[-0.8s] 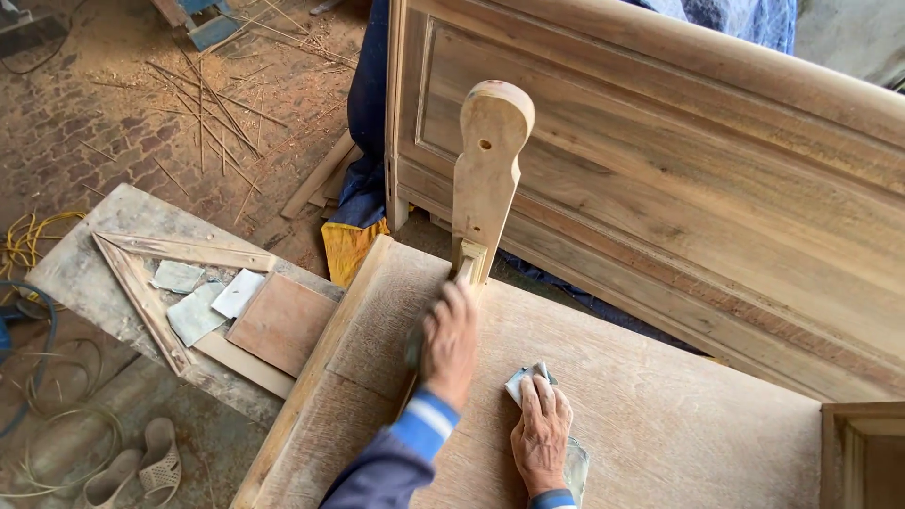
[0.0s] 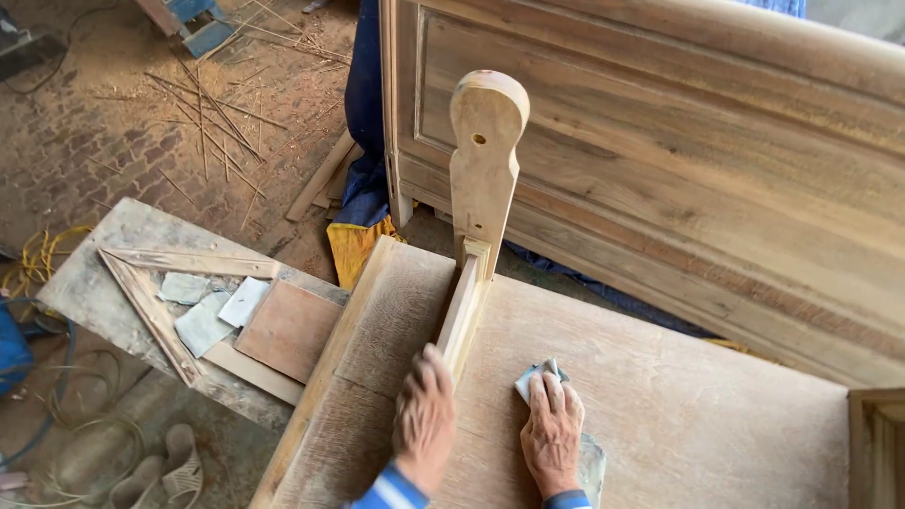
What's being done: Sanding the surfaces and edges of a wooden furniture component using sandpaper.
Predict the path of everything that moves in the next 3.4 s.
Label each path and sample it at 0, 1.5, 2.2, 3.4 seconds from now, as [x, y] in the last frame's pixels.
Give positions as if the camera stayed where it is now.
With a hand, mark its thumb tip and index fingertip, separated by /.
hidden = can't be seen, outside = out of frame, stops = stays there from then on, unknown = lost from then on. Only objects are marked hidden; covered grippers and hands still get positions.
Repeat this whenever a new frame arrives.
folded light blue sandpaper: [537, 379] [535, 386] [535, 387] [452, 345]
folded gray-green sandpaper: hidden [408, 362] hidden [414, 413]
left hand: [444, 376]/[426, 342] [451, 348]/[436, 320] [466, 302]/[454, 259] [428, 414]/[414, 370]
right hand: [540, 407]/[536, 378] [535, 411]/[531, 382] [538, 415]/[533, 383] [451, 360]/[457, 325]

